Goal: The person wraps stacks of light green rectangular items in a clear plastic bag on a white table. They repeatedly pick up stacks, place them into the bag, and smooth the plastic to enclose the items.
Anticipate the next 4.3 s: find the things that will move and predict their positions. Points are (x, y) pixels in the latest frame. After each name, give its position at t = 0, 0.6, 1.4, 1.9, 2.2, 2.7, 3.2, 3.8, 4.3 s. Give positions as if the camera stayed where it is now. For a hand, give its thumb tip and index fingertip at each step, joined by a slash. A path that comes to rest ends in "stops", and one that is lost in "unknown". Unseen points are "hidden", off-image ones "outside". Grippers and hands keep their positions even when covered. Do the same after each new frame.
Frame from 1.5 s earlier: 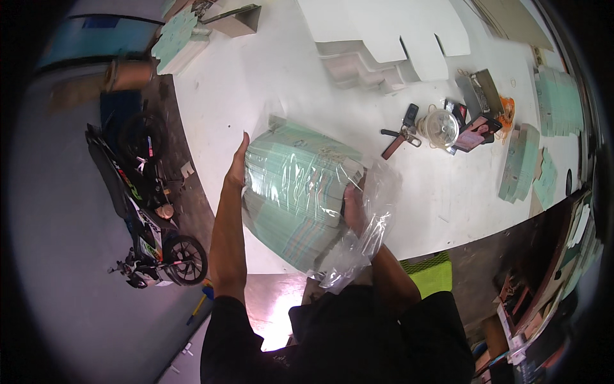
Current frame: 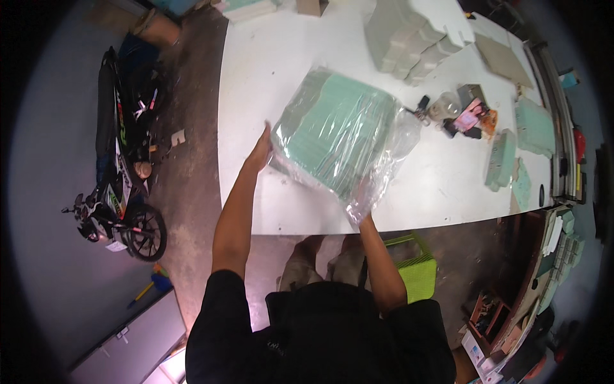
clear plastic bag of light green carton blanks: (339, 137) (332, 136) (336, 171) (334, 171) (340, 177) (342, 170) (347, 170) (333, 162) (338, 174)
left hand: (271, 123)/(281, 129) (296, 173)/(306, 168) (279, 188)/(293, 177) (286, 189)/(284, 179) (288, 190)/(287, 182) (279, 167)/(279, 167) (280, 166)/(283, 167) (275, 175)/(278, 165) (277, 166)/(274, 160)
right hand: (354, 187)/(365, 176) (379, 90)/(374, 92) (392, 151)/(383, 149) (392, 137)/(380, 136) (397, 154)/(385, 148) (389, 140)/(382, 141) (393, 138)/(383, 143) (404, 142)/(381, 143) (386, 147)/(376, 149)

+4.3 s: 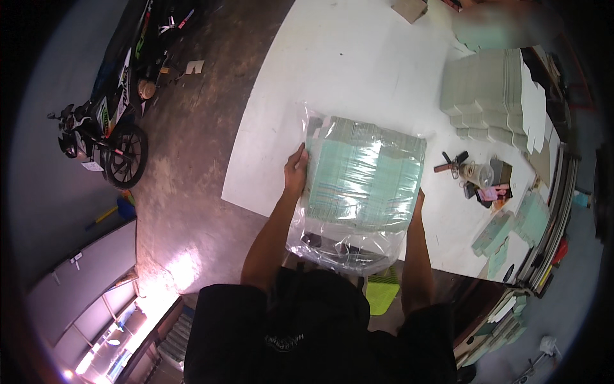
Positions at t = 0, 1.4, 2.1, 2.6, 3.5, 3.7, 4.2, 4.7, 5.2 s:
clear plastic bag of light green carton blanks: (361, 182) (373, 202) (369, 197) (363, 194) (365, 191) (358, 190) (359, 189) (351, 188) (366, 185)
left hand: (305, 149)/(302, 140) (349, 217)/(354, 199) (371, 193)/(384, 158) (366, 193)/(382, 161) (347, 174)/(341, 142) (293, 166)/(291, 160) (302, 163)/(306, 157) (289, 168)/(286, 158) (390, 158)/(400, 149)
right hand: (413, 177)/(404, 173) (346, 231)/(363, 225) (346, 230)/(349, 219) (345, 211)/(345, 202) (354, 199)/(354, 189) (359, 203)/(359, 193) (364, 205)/(365, 195) (354, 203)/(355, 193) (339, 192)/(340, 181)

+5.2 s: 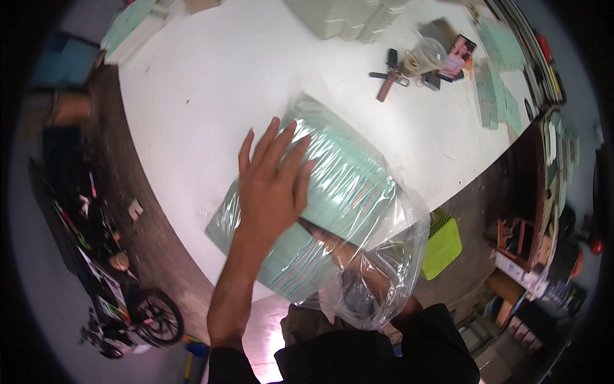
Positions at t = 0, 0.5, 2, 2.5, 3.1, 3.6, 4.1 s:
clear plastic bag of light green carton blanks: (319, 206) (323, 204) (315, 202) (314, 198) (308, 200) (311, 202) (317, 199)
left hand: (307, 162)/(306, 139) (335, 127)/(331, 120) (227, 157)/(235, 167) (255, 156)/(253, 162) (303, 222)/(301, 185) (309, 219)/(311, 188) (296, 215)/(306, 190)
right hand: (305, 234)/(298, 218) (301, 245)/(291, 226) (298, 243)/(292, 220) (311, 214)/(299, 194) (295, 223)/(291, 195) (292, 219)/(285, 192) (293, 221)/(287, 200)

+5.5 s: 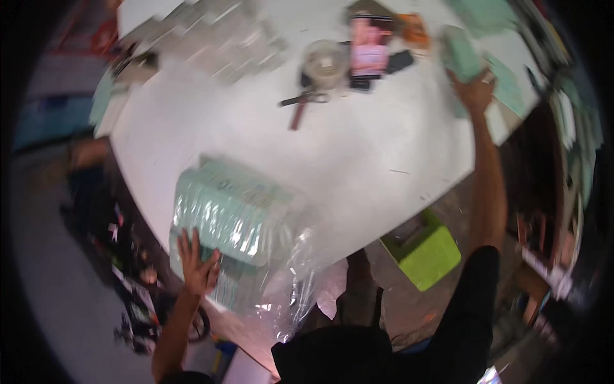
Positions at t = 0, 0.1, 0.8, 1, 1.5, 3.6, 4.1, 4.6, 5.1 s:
clear plastic bag of light green carton blanks: (238, 235) (235, 242) (234, 248) (234, 250) (234, 252) (239, 249) (225, 243) (218, 239) (215, 235)
small stack of light green carton blanks: (463, 65) (448, 59) (434, 191) (362, 282) (296, 266) (270, 264) (277, 255) (271, 251) (260, 238)
left hand: (217, 264)/(221, 250) (218, 262)/(221, 248) (227, 258)/(230, 243) (227, 255)/(230, 240) (225, 255)/(230, 240) (180, 230)/(166, 208) (196, 232)/(190, 213) (190, 230)/(186, 213) (184, 225)/(185, 212)
right hand: (444, 77)/(478, 71) (450, 71)/(485, 66) (443, 214)/(449, 183) (387, 294)/(379, 264) (309, 288)/(309, 264) (304, 291)/(312, 260) (305, 281)/(316, 251) (301, 281)/(314, 253) (299, 273)/(310, 245)

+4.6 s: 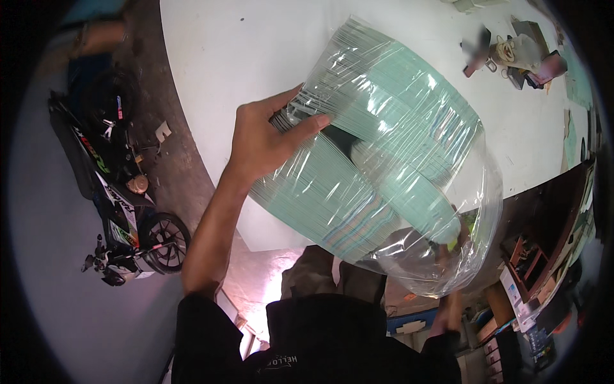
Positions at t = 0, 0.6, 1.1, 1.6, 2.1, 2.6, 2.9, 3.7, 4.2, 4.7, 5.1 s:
clear plastic bag of light green carton blanks: (374, 154) (368, 144) (362, 146) (375, 148) (370, 150) (389, 160) (389, 162) (383, 158) (372, 154) (370, 156) (385, 167)
small stack of light green carton blanks: (407, 192) (396, 171) (391, 168) (383, 171) (376, 163) (386, 167) (387, 169) (384, 163) (382, 153) (382, 154) (384, 160)
left hand: (325, 120)/(311, 93) (312, 109)/(306, 91) (283, 98)/(287, 94) (275, 103)/(276, 99) (261, 103)/(260, 96) (390, 194)/(396, 143) (398, 219)/(392, 165) (398, 207)/(375, 164) (395, 201)/(375, 169) (396, 203)/(379, 172) (401, 216)/(377, 172)
right hand: (439, 239)/(462, 210) (443, 229)/(463, 201) (434, 211)/(447, 183) (442, 216)/(456, 190) (433, 201)/(446, 171) (402, 222)/(415, 201) (406, 215)/(416, 195) (392, 203)/(399, 183) (387, 204)/(394, 186) (388, 201)/(397, 183) (409, 222)/(423, 204)

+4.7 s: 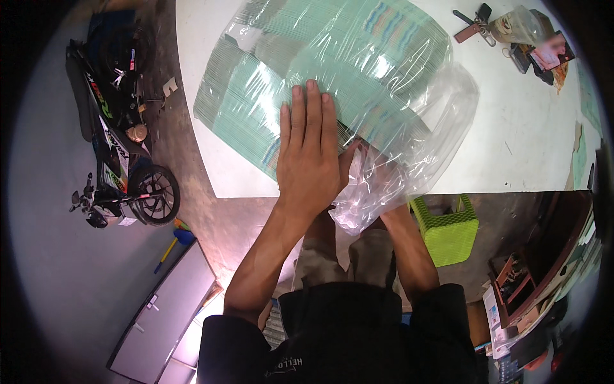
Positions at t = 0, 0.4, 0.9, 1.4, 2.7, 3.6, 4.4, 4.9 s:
clear plastic bag of light green carton blanks: (331, 91) (333, 89) (330, 82) (314, 69) (325, 63) (335, 61) (340, 75) (339, 79)
small stack of light green carton blanks: (353, 99) (351, 102) (358, 98) (372, 95) (315, 71) (313, 67) (311, 60) (302, 64)
left hand: (352, 142)/(326, 93) (354, 155)/(319, 89) (252, 18)/(260, 13) (257, 15)/(270, 12) (235, 11)/(247, 10) (253, 8)/outside (361, 61)/outside (333, 111)/(320, 33)
right hand: (355, 153)/(366, 133) (377, 181)/(391, 155) (398, 155)/(424, 119) (416, 155)/(441, 130) (377, 119)/(387, 93) (369, 124)/(402, 84) (450, 101)/(424, 79) (429, 157)/(409, 121)

